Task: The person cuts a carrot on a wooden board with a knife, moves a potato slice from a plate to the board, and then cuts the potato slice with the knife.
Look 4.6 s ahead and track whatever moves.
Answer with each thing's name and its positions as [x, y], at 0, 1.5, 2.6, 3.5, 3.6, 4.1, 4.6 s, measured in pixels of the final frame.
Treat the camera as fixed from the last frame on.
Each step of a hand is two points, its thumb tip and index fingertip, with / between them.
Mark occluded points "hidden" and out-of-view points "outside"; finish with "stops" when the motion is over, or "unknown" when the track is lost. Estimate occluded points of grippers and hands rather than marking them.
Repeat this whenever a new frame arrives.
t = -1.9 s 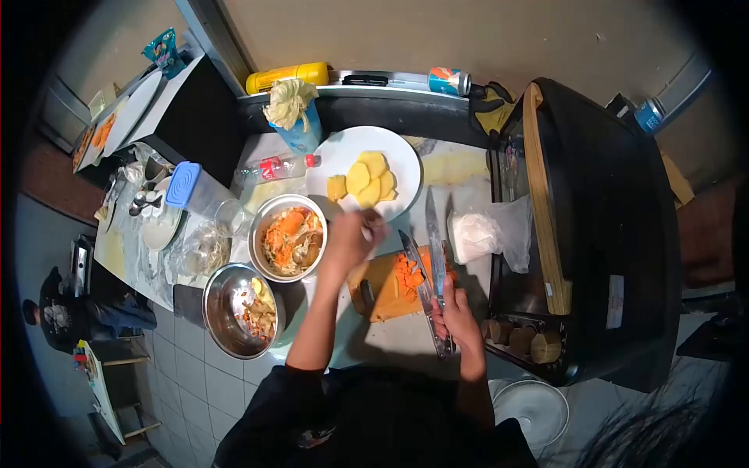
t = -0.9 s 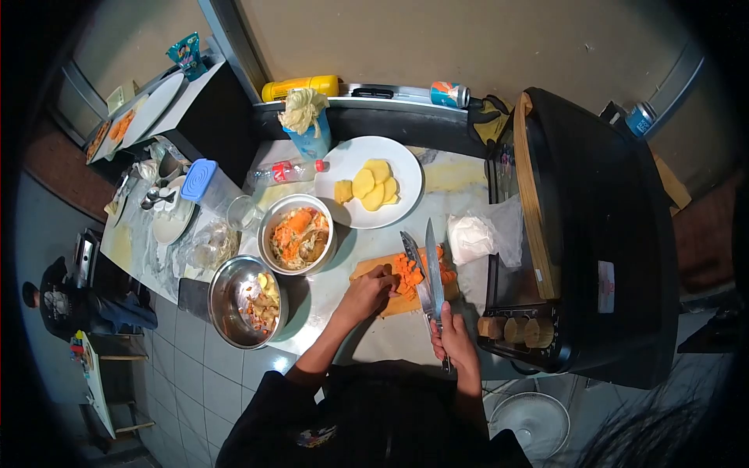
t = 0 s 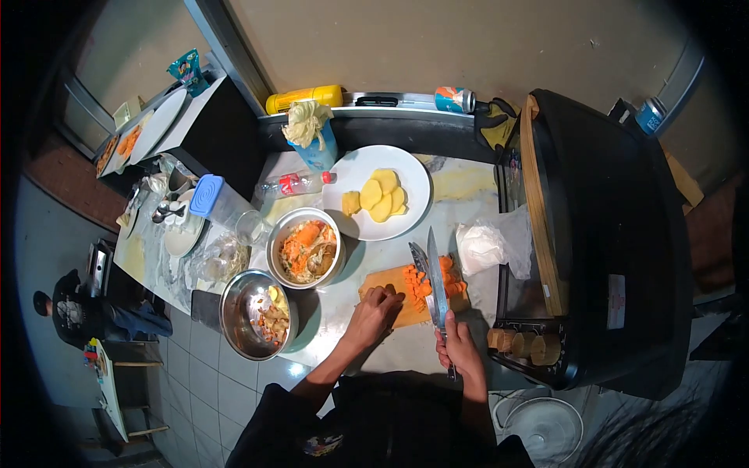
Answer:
kitchen knife with pointed steel blade: [439, 292] [439, 279] [436, 290] [427, 298] [426, 299] [419, 306] [414, 304]
large yellow potato slice: [371, 194] [371, 194] [375, 194] [380, 249] [375, 269] [388, 295] [389, 297]
left hand: [397, 306]/[399, 296] [331, 191]/[336, 182] [372, 217]/[374, 179] [389, 272]/[383, 226] [371, 283]/[386, 243] [397, 311]/[390, 272] [396, 314]/[388, 279]
right hand: [450, 312]/[441, 341] [450, 292]/[443, 323] [447, 307]/[440, 336] [436, 314]/[426, 344] [436, 314]/[426, 344] [431, 326]/[426, 352] [423, 321]/[422, 346]

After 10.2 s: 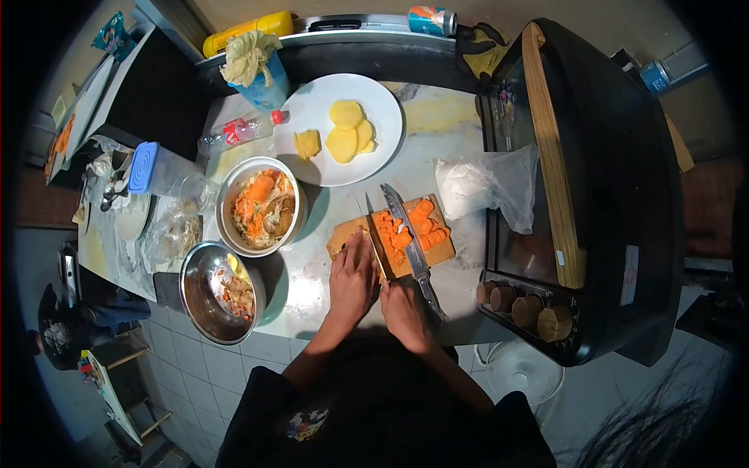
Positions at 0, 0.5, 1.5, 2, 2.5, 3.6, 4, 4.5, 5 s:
kitchen knife with pointed steel blade: [379, 255] [382, 255] [382, 261] [379, 254] [383, 253] [378, 253] [378, 253] [378, 258] [379, 234]
right hand: [382, 287]/[387, 291] [382, 287]/[389, 296] [385, 287]/[390, 301] [382, 281]/[387, 291] [387, 281]/[385, 293] [383, 282]/[382, 295] [381, 277]/[383, 296] [383, 282]/[385, 301] [389, 259]/[393, 276]

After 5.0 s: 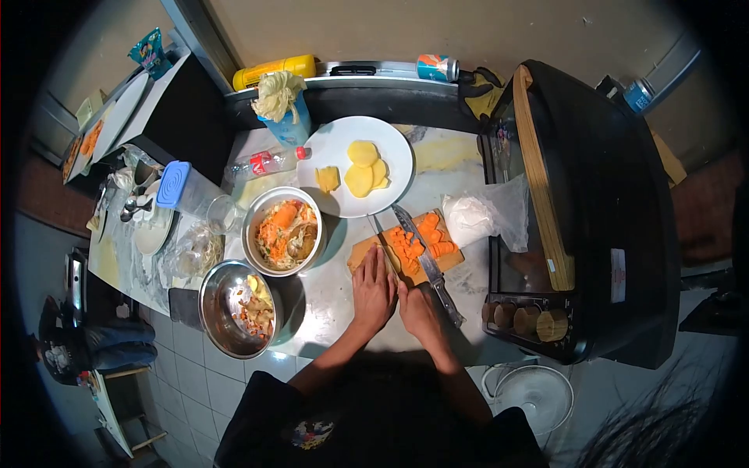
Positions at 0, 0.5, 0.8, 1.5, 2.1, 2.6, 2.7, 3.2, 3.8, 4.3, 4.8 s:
kitchen knife with pointed steel blade: [392, 261] [408, 273] [402, 271] [396, 269] [394, 271] [394, 270] [394, 270] [393, 268] [391, 266] [392, 270] [397, 281]
right hand: [401, 282]/[405, 300] [411, 288]/[412, 304] [409, 294]/[411, 311] [405, 289]/[410, 306] [403, 292]/[405, 311] [402, 292]/[403, 310] [401, 292]/[404, 310] [398, 291]/[403, 307] [396, 288]/[403, 307] [399, 291]/[406, 310] [401, 302]/[408, 317]

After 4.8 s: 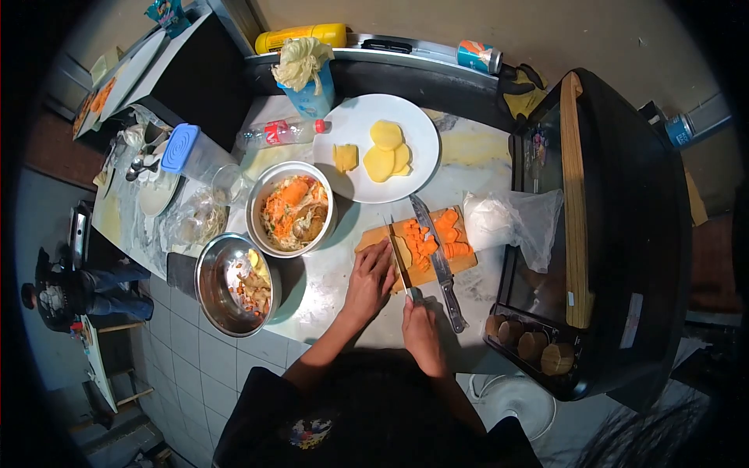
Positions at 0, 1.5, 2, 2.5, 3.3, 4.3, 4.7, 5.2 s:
kitchen knife with pointed steel blade: [404, 276] [401, 267] [399, 267] [396, 263] [398, 274] [402, 278] [397, 273] [396, 272]
right hand: [405, 300]/[409, 315] [402, 293]/[403, 310] [400, 291]/[401, 310] [398, 286]/[400, 303] [401, 296]/[405, 312] [406, 299]/[404, 322] [401, 298]/[399, 313] [399, 297]/[398, 313]

